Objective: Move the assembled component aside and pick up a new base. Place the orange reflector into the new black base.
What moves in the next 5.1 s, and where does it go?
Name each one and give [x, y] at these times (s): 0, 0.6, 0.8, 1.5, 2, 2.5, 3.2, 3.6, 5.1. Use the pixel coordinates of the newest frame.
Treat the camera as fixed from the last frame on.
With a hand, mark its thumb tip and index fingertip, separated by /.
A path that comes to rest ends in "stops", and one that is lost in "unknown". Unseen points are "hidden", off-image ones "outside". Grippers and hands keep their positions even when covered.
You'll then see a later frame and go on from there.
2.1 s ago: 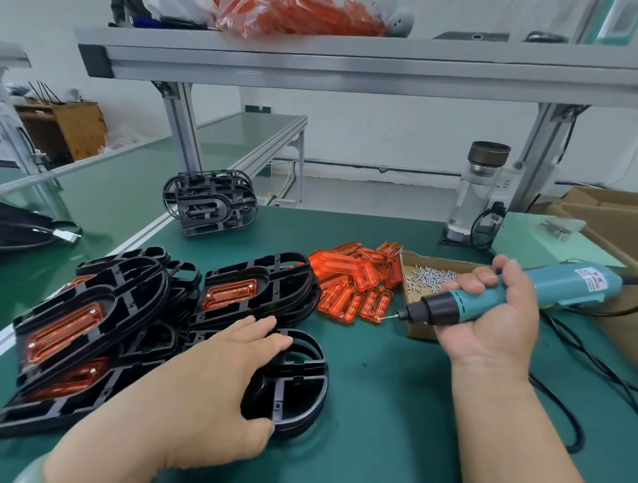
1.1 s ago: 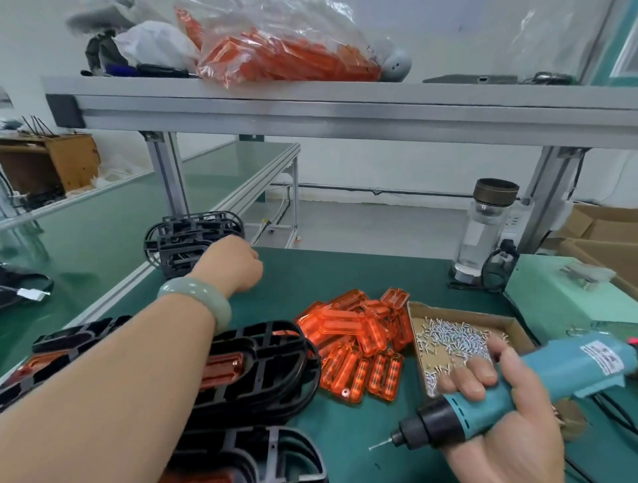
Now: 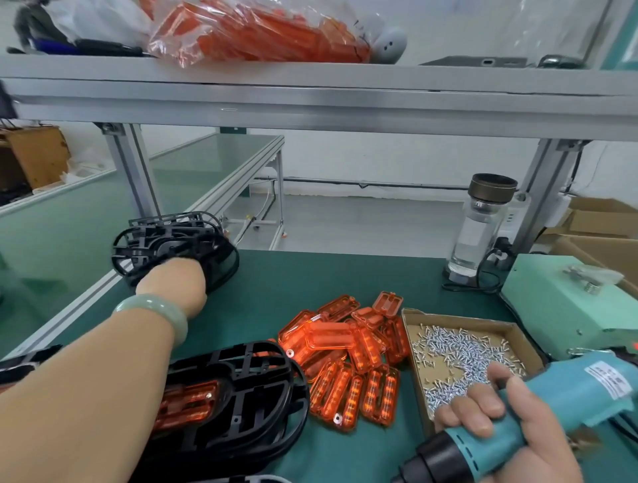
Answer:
teal electric screwdriver: [533, 415] [616, 423] outside [635, 417] [603, 413] [607, 411] [631, 445] [621, 441] [636, 447]
black plastic base: [174, 257] outside outside outside outside stops
orange reflector: [380, 394] [380, 394] [380, 394] [380, 394] hidden hidden outside outside outside
left hand: [194, 289]/[188, 290] outside/[475, 473] outside outside [371, 395]/[373, 407] [387, 383]/[380, 400] outside outside outside
right hand: [505, 365]/[474, 358] [568, 366]/[577, 392] [588, 362]/[591, 393] [577, 359]/[585, 371] [545, 356]/[555, 371] [544, 354]/[556, 368] [573, 385]/[582, 398] [567, 383]/[570, 390] [580, 385]/[594, 401]

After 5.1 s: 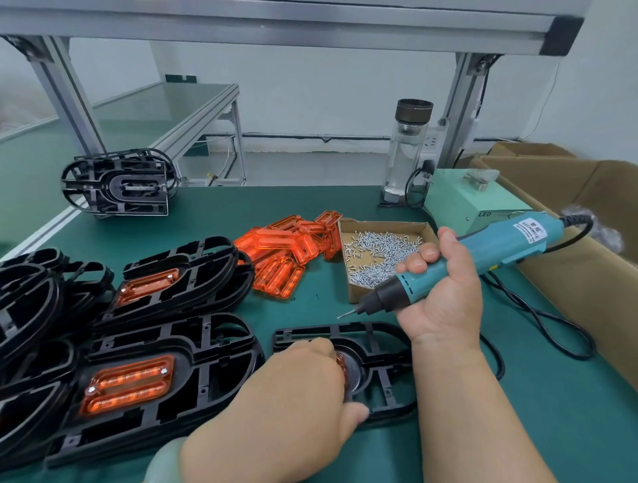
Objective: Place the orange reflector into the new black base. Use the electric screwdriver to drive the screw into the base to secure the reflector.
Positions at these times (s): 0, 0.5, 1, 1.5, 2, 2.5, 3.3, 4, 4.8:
teal electric screwdriver: [465, 260] [469, 259] [472, 260] [478, 261] [470, 261] [469, 262] [469, 272] [465, 270] [476, 266]
orange reflector: [339, 368] [335, 368] [334, 363] [318, 355] stops
left hand: [384, 413]/[361, 380] [350, 405]/[335, 363] [349, 409]/[339, 360] [373, 251]/[372, 249] [373, 251]/[380, 255] [370, 229]/[374, 228] [323, 293]/[331, 291] [337, 301]/[347, 302] [336, 314]/[318, 282]
right hand: [438, 230]/[443, 236] [443, 227]/[447, 237] [447, 229]/[451, 238] [448, 232]/[455, 235] [442, 233]/[446, 233] [442, 233]/[448, 233] [461, 235]/[461, 237] [454, 233]/[454, 233] [462, 233]/[462, 231]

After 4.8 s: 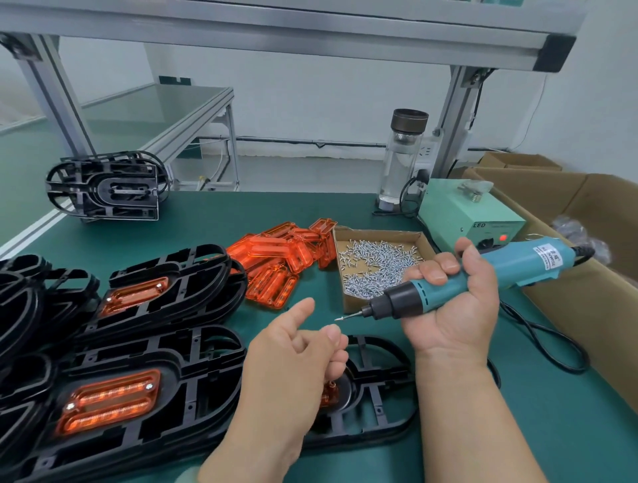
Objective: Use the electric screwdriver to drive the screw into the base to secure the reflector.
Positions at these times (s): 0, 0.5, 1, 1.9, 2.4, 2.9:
teal electric screwdriver: [474, 280] [465, 265] [450, 262] [440, 262] [442, 257] [442, 250]
small silver screw: [339, 319] [339, 349] [338, 365] [333, 372] stops
right hand: [460, 246]/[460, 244] [432, 242]/[434, 239] [412, 247]/[410, 241] [400, 250]/[400, 243] [401, 249]/[399, 243] [391, 250]/[389, 242]

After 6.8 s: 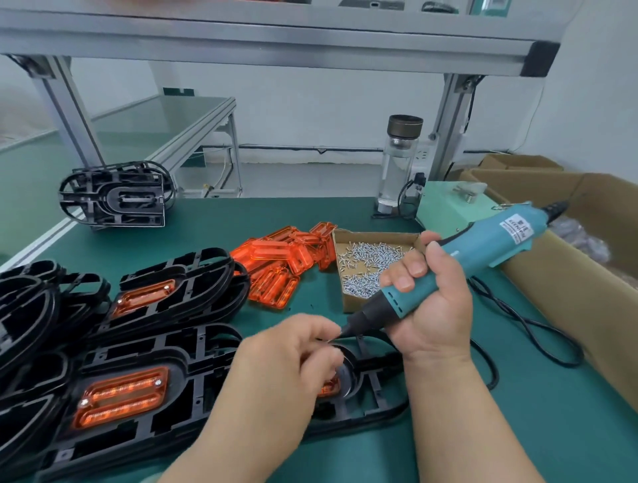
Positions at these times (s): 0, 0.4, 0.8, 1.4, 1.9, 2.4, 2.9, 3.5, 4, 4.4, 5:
teal electric screwdriver: [454, 264] [440, 277] [441, 281] [443, 282] [448, 277] [447, 278] [452, 279] [454, 275] [432, 266] [411, 259] [397, 254]
black plastic base: [339, 383] [339, 383] [339, 383] [339, 383] [339, 383] [339, 383] [339, 383] [341, 377] [351, 377] [345, 377] [345, 377]
orange reflector: [327, 383] [327, 383] [327, 383] [327, 383] [327, 383] [327, 383] [327, 383] [316, 374] [325, 371] stops
small silver screw: hidden [333, 371] [333, 371] hidden hidden hidden hidden [342, 371] [352, 369] hidden hidden
small silver screw: hidden hidden hidden [332, 318] [333, 319] [329, 315] [334, 315] [327, 325] [313, 356] [301, 371] [294, 377]
left hand: [338, 343]/[353, 327] [309, 308]/[317, 283] [310, 302]/[325, 297] [328, 315]/[346, 311] [324, 311]/[342, 312] [321, 308]/[332, 320] [326, 308]/[331, 307] [338, 388]/[358, 358] outside/[360, 430] [349, 476]/[359, 433] [329, 432]/[355, 424]
right hand: [422, 243]/[421, 237] [429, 247]/[427, 244] [440, 249]/[438, 248] [442, 249]/[439, 245] [439, 250]/[440, 244] [437, 250]/[438, 245] [442, 249]/[442, 245] [435, 245]/[439, 245] [392, 247]/[400, 245] [361, 260]/[363, 251] [339, 265]/[341, 251]

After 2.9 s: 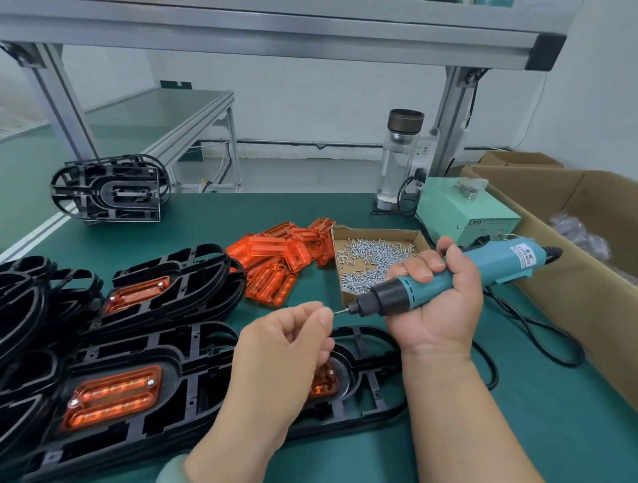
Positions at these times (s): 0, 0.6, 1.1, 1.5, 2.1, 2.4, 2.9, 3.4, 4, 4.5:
teal electric screwdriver: [454, 277] [456, 273] [433, 263] [412, 257] [397, 252] [357, 246] [337, 237] [325, 241] [330, 244] [387, 255]
black plastic base: [335, 378] [339, 377] [349, 376] [343, 376] stops
small silver screw: [332, 314] [325, 323] [311, 355] [298, 371] [291, 378] [285, 383] [288, 379] [286, 382] [285, 383] hidden
left hand: [324, 307]/[329, 306] [336, 388]/[357, 357] outside/[358, 431] [347, 477]/[357, 433] [327, 434]/[353, 424] [327, 432]/[348, 427] [337, 481]/[346, 431] [332, 481]/[342, 435] outside/[339, 439] outside/[345, 442]
right hand: [444, 246]/[444, 242] [437, 242]/[440, 242] [393, 244]/[401, 242] [360, 257]/[363, 248] [338, 262]/[340, 248] [301, 270]/[297, 252] [277, 265]/[279, 253] [271, 275]/[268, 252] [271, 276]/[275, 258] [325, 271]/[321, 252]

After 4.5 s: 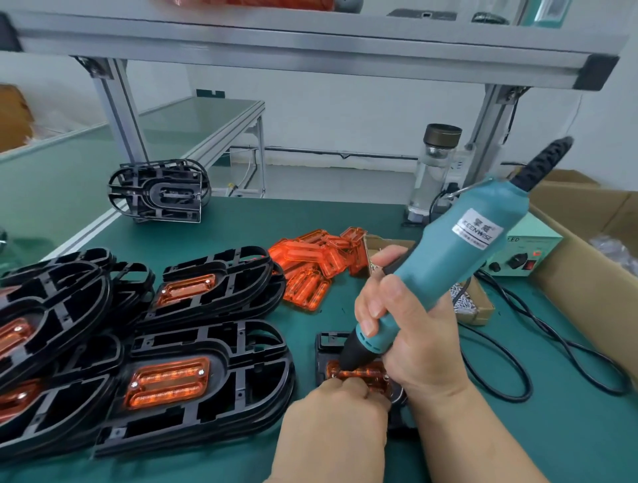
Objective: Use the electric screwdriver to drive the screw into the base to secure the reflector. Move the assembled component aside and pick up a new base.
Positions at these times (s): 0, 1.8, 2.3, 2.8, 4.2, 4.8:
teal electric screwdriver: [439, 265] [488, 277] [476, 279] [471, 278] hidden hidden
black plastic base: [379, 380] hidden [235, 339] [211, 351] [204, 363] [204, 363]
orange reflector: [357, 375] hidden [215, 337] [196, 350] hidden hidden
small silver screw: hidden hidden [229, 333] [208, 351] hidden hidden
right hand: [377, 277]/[371, 258] [470, 243]/[466, 253] [454, 246]/[455, 258] [445, 247]/[447, 259] unknown

